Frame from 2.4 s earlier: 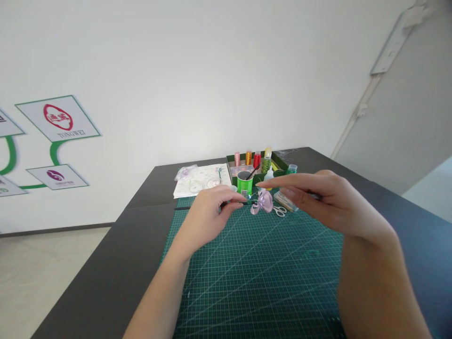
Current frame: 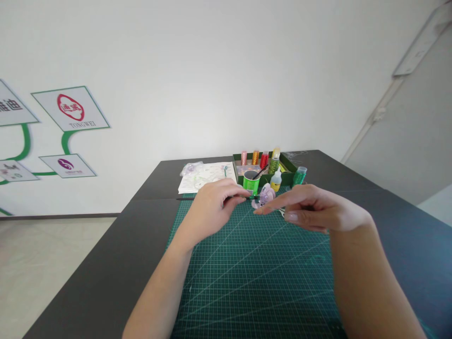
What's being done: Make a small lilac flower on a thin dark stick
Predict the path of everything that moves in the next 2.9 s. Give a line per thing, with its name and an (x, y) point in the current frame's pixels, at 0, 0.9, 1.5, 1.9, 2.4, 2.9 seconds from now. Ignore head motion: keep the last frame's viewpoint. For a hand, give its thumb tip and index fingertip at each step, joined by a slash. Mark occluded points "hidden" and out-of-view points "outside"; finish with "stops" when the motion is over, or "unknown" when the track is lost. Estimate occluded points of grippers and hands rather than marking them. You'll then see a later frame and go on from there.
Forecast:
lilac flower on a thin dark stick: (266, 195) (276, 204) (271, 189) (238, 160) (238, 159) (242, 161)
left hand: (244, 196)/(253, 199) (250, 203)/(256, 205) (244, 192)/(255, 191) (229, 179)/(231, 170) (230, 178)/(228, 169) (233, 180)/(231, 171)
right hand: (283, 217)/(255, 216) (280, 193)/(254, 185) (271, 193)/(247, 190) (265, 183)/(248, 173) (268, 174)/(265, 175) (245, 184)/(237, 190)

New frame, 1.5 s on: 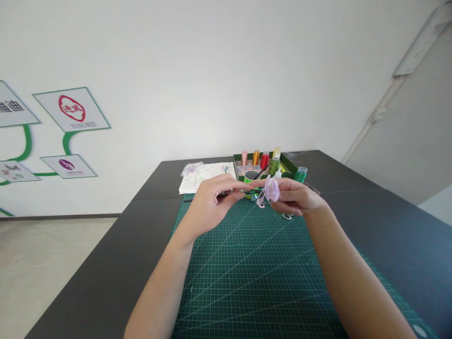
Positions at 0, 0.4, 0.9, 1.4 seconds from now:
lilac flower on a thin dark stick: (271, 189) (239, 161) (239, 159) (243, 162)
left hand: (245, 193)/(255, 191) (230, 180)/(232, 171) (231, 179)/(229, 170) (234, 181)/(232, 172)
right hand: (272, 194)/(248, 190) (265, 183)/(248, 174) (268, 174)/(265, 175) (245, 184)/(238, 190)

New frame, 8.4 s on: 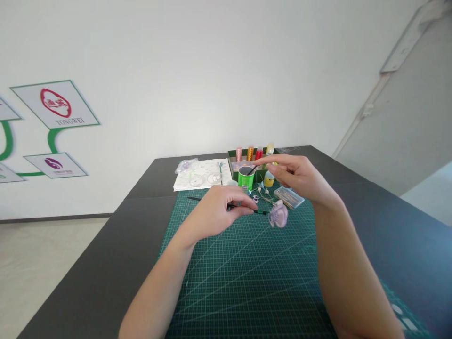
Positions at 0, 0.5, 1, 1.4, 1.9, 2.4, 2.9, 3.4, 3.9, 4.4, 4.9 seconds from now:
lilac flower on a thin dark stick: (278, 215) (277, 203) (266, 180) (242, 155) (239, 155) (242, 156) (241, 158) (244, 160) (254, 176) (266, 194) (275, 203)
left hand: (253, 210)/(260, 213) (247, 201)/(250, 197) (239, 187)/(245, 184) (227, 174)/(225, 167) (225, 173)/(224, 166) (226, 173)/(228, 168) (225, 172)/(231, 167) (226, 173)/(231, 169) (231, 184)/(240, 184) (243, 195)/(250, 198) (249, 202)/(256, 205)
right hand: (266, 167)/(253, 167) (255, 171)/(241, 169) (250, 181)/(240, 183) (254, 180)/(247, 186) (272, 180)/(273, 185) (264, 172)/(260, 171) (242, 186)/(223, 181) (250, 190)/(234, 185) (269, 196)/(250, 194) (282, 180)/(261, 167) (266, 174)/(250, 167)

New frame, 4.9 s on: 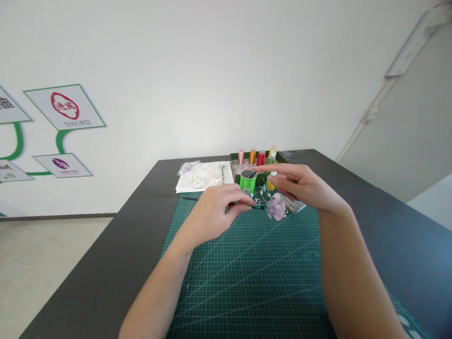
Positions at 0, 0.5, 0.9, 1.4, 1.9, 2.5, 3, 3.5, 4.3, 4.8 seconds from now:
lilac flower on a thin dark stick: (276, 207) (272, 193) (264, 181) (260, 183) (243, 211) (249, 227) (250, 227) (248, 223) (239, 214) (239, 215)
left hand: (250, 205)/(257, 208) (246, 196)/(252, 198) (240, 187)/(243, 185) (237, 190)/(244, 189) (227, 217)/(232, 217) (233, 231)/(240, 231) (234, 232)/(239, 232) (232, 229)/(238, 229) (224, 221)/(229, 220) (225, 222)/(228, 221)
right hand: (268, 178)/(252, 171) (257, 191)/(242, 182) (253, 196)/(248, 197) (252, 210)/(239, 208) (243, 242)/(235, 244) (255, 249)/(245, 250) (258, 254)/(251, 259) (271, 215)/(269, 208) (238, 233)/(232, 230) (239, 240)/(231, 241)

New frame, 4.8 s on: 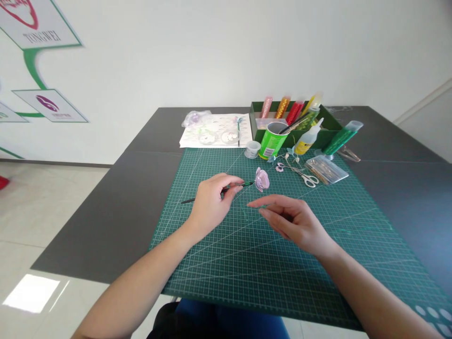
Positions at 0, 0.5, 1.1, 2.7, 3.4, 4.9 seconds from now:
lilac flower on a thin dark stick: (261, 180) (263, 189) (276, 214) (265, 203) (289, 249) (299, 218)
left hand: (240, 186)/(245, 185) (243, 192)/(248, 193) (252, 209)/(260, 211) (243, 199)/(252, 201) (264, 235)/(273, 239) (268, 215)/(268, 216)
right hand: (260, 210)/(247, 209) (278, 214)/(264, 214) (309, 209)/(290, 204) (324, 209)/(304, 187) (317, 207)/(295, 198) (275, 189)/(261, 179)

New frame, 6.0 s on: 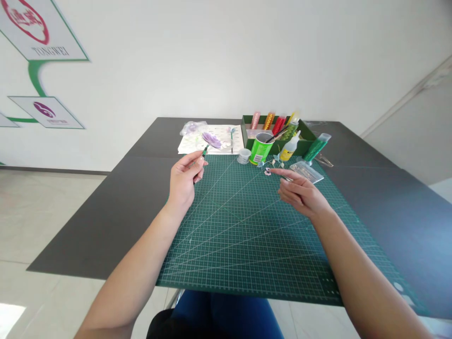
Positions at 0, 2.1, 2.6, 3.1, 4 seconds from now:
lilac flower on a thin dark stick: (211, 141) (183, 136) (164, 130) (199, 140) (173, 193)
left hand: (207, 160)/(205, 153) (184, 154)/(181, 149) (170, 147)/(166, 144) (197, 157)/(194, 151) (175, 188)/(178, 197)
right hand: (280, 181)/(268, 174) (362, 201)/(360, 208) unknown

